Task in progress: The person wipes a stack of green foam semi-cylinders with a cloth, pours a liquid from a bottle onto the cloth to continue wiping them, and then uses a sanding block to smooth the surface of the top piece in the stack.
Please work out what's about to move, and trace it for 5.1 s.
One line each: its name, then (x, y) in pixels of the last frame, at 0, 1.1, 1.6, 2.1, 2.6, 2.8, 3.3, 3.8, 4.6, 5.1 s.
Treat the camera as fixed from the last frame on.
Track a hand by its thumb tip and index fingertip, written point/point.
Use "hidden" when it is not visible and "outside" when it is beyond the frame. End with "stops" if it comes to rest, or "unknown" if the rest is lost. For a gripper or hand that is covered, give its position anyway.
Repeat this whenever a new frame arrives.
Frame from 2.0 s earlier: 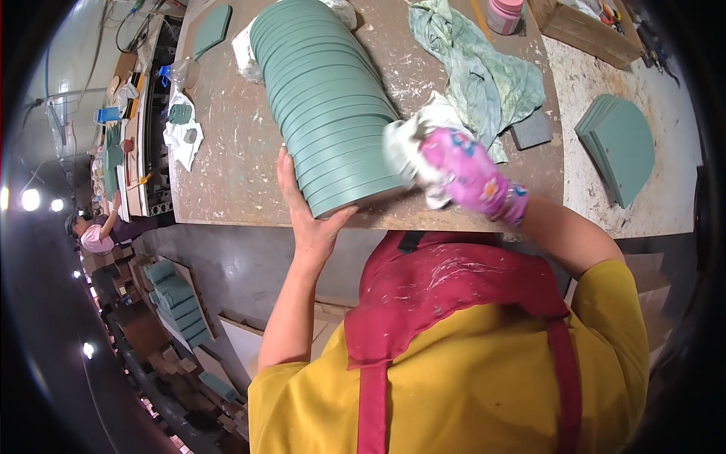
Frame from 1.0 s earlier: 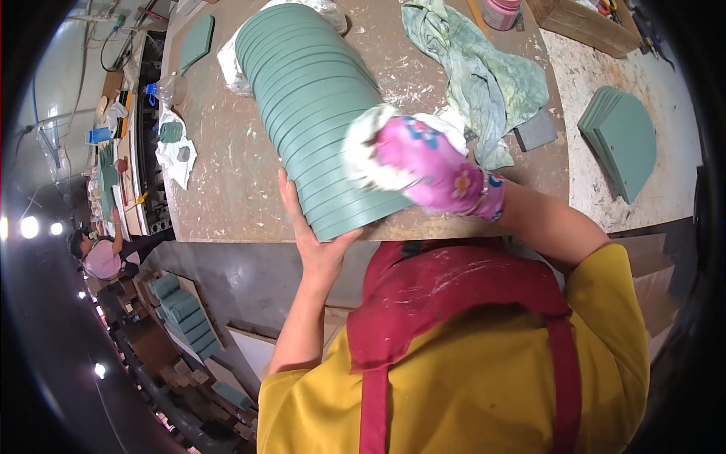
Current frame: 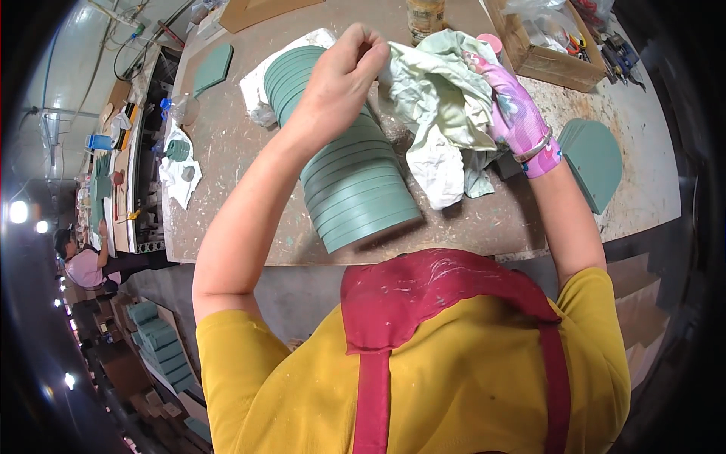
white wiping cloth: (440, 108) (454, 78) (455, 95) (486, 103) (479, 115) (471, 117) (454, 110) (469, 79) (330, 191) (318, 191)
bottle with orange cap: (425, 17) (425, 17) (425, 17) (430, 51) (408, 49) (394, 35) (387, 39) (427, 14) (416, 26) (416, 26)
long stack of green rounded pieces: (346, 165) (346, 165) (346, 165) (346, 165) (346, 165) (346, 165) (346, 165) (346, 165) (316, 132) (320, 134)
left hand: (387, 51)/(385, 56) outside/(471, 15) (430, 17)/outside (426, 74)/(456, 37) (423, 66)/(459, 58) (406, 47)/(443, 40) (405, 50)/(438, 42) (427, 20)/outside (379, 256)/(334, 202) (368, 241)/(316, 200)
right hand: (475, 53)/(456, 46) (489, 74)/(454, 71) (479, 95)/(463, 84) (512, 92)/(485, 75) (508, 103)/(481, 84) (502, 104)/(470, 93) (485, 96)/(459, 83) (512, 73)/(485, 60) (358, 225)/(324, 211) (340, 214)/(321, 193)

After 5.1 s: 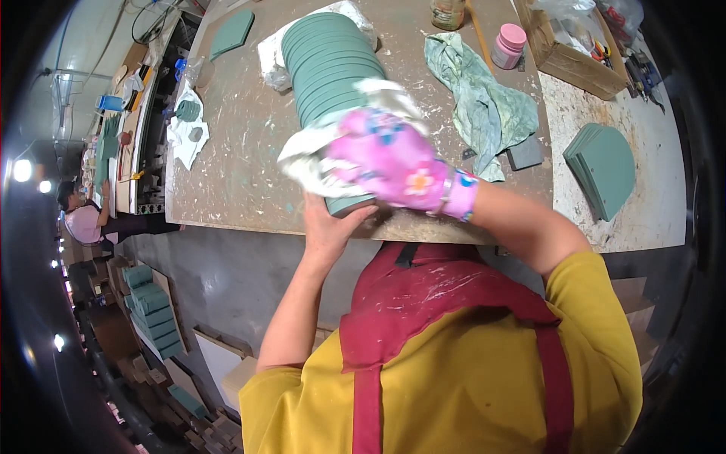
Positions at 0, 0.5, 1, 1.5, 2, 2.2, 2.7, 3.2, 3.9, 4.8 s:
white wiping cloth: (327, 150) (374, 137) (418, 143) (399, 160) (377, 168) (439, 172) (320, 144) (329, 170) (332, 148) (350, 159)
long stack of green rounded pieces: (335, 96) (335, 111) (356, 117) (343, 114) (346, 107) (358, 118) (345, 108) (336, 97) (348, 99) (350, 111)
left hand: (371, 212)/(323, 164) (370, 207)/(314, 153) (365, 211)/(305, 152) (360, 213)/(297, 161) (358, 214)/(311, 172) (364, 214)/(302, 155) (355, 220)/(324, 179) (374, 206)/(322, 156) (391, 207)/(334, 160) (389, 208)/(335, 160)
right hand: (346, 176)/(329, 153) (392, 159)/(383, 140) (420, 159)/(418, 149) (398, 182)/(391, 164) (388, 191)/(380, 179) (450, 180)/(444, 169) (344, 218)/(326, 197) (350, 190)/(327, 175) (357, 156)/(346, 146) (375, 191)/(372, 172)

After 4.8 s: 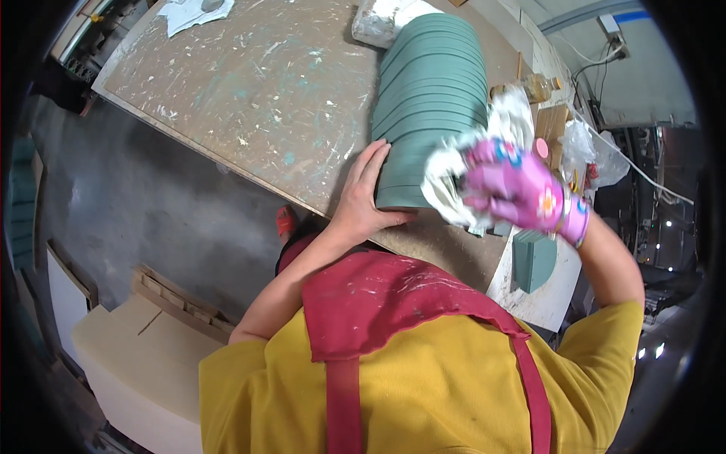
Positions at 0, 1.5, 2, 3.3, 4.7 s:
white wiping cloth: (463, 170) (470, 132) (452, 156) (356, 161) (478, 183)
long stack of green rounded pieces: (425, 113) (476, 90) (462, 96) (447, 116) (441, 101)
left hand: (408, 218)/(386, 144) (398, 200)/(382, 98) (432, 182)/(443, 158) (357, 178)/(358, 167) (452, 212)/(470, 201)
right hand: (476, 212)/(476, 193) (424, 191)/(426, 145) (423, 220)/(470, 159) (426, 223)/(480, 153) (460, 200)/(462, 178)

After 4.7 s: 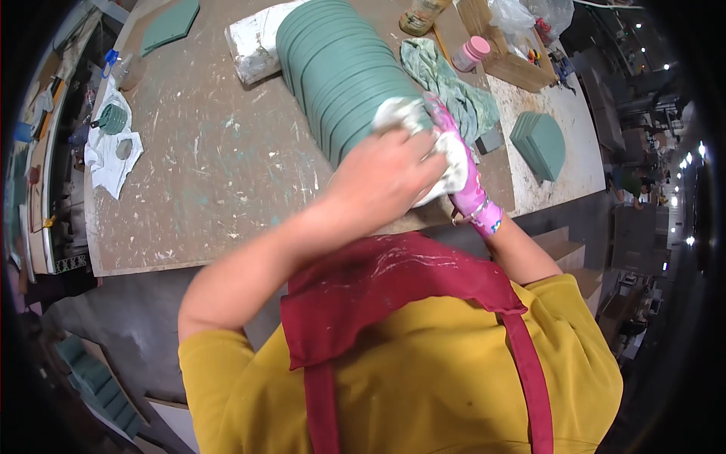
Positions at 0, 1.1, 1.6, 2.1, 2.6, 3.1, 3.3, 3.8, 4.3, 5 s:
white wiping cloth: (429, 142) (401, 131) (393, 116) (390, 118) (254, 133) (467, 36) (373, 94) (425, 109) (412, 121) (378, 104)
long stack of green rounded pieces: (349, 91) (359, 90) (355, 87) (354, 89) (367, 99) (367, 99) (356, 103) (340, 119) (337, 120) (351, 102)
left hand: (424, 182)/(432, 164) (392, 153)/(392, 133) (392, 140)/(394, 121) (388, 144)/(390, 124) (241, 134)/(240, 116) (385, 206)/(380, 125) (380, 215)/(382, 144) (373, 228)/(306, 171) (389, 219)/(318, 173) (403, 204)/(385, 129)
right hand: (429, 157)/(418, 135) (425, 124)/(425, 93) (421, 123)/(420, 95) (427, 120)/(421, 98) (442, 102)/(448, 77) (470, 48)/(457, 43) (394, 113)/(391, 83) (436, 107)/(424, 105) (420, 122)/(409, 117) (410, 120)/(395, 97)

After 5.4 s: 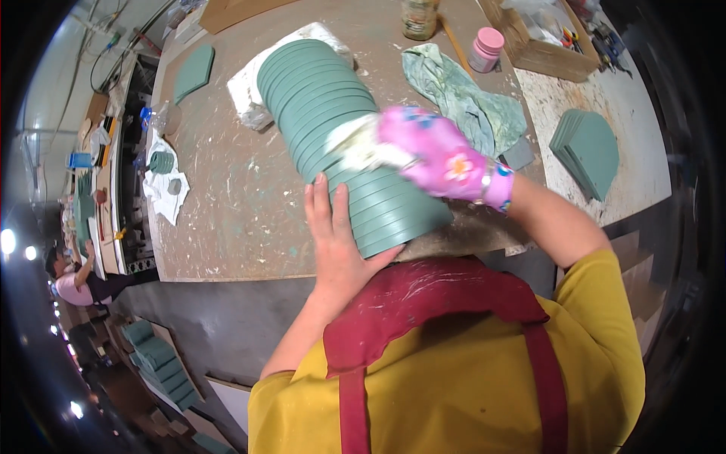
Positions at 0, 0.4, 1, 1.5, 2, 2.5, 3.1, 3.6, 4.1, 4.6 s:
white wiping cloth: (361, 143) (464, 129) (437, 73) (394, 55) (428, 67) (433, 67) (469, 109) (488, 62) (468, 83) (454, 83)
bottle with orange cap: (420, 17) (420, 17) (420, 17) (420, 17) (420, 17) (420, 17) (413, 3) (408, 36) (388, 29) (383, 19)
long stack of green rounded pieces: (343, 142) (348, 145) (346, 165) stops
left hand: (397, 245)/(344, 187) (390, 244)/(335, 185) (406, 54)/(400, 57) (345, 3)/(352, 22) (351, 27)/(337, 40) outside/(434, 12) (435, 6)/outside (414, 54)/(443, 14) (398, 34)/(437, 23) (391, 36)/(431, 11)
right hand: (388, 157)/(371, 137) (479, 121)/(472, 112) (509, 73)/(491, 58) (492, 83)/(499, 43) (478, 48)/(466, 40) (466, 81)/(447, 72) (501, 110)/(473, 95) (512, 61)/(487, 48) (489, 75)/(465, 65) (480, 77)/(457, 66)

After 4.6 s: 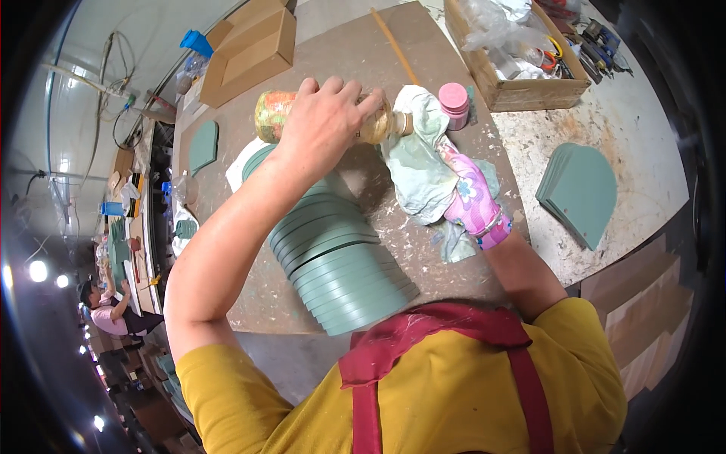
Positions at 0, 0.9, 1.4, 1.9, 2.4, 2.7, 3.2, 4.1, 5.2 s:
white wiping cloth: (420, 157) (428, 144) (466, 154) (344, 110) (283, 195) (331, 170) (307, 181) (362, 176) (339, 144)
bottle with orange cap: (329, 118) (346, 115) (381, 66) stops
long stack of green rounded pieces: (327, 241) (327, 241) (327, 241) (327, 241) (334, 234) (336, 228) stops
left hand: (345, 127)/(377, 94) (358, 126)/(375, 89) (395, 67)/(360, 43) (231, 166)/(236, 156) (256, 165)/(266, 157) (254, 169)/(264, 160) (262, 222)/(263, 202) (257, 210)/(256, 195) (254, 182)/(259, 170)
right hand: (445, 145)/(422, 136) (461, 115)/(428, 108) (509, 148)/(476, 135) (378, 139)/(361, 122) (333, 220)/(321, 195) (346, 215)/(332, 200) (326, 210)/(316, 200) (358, 179)/(363, 174) (331, 157)/(328, 156)

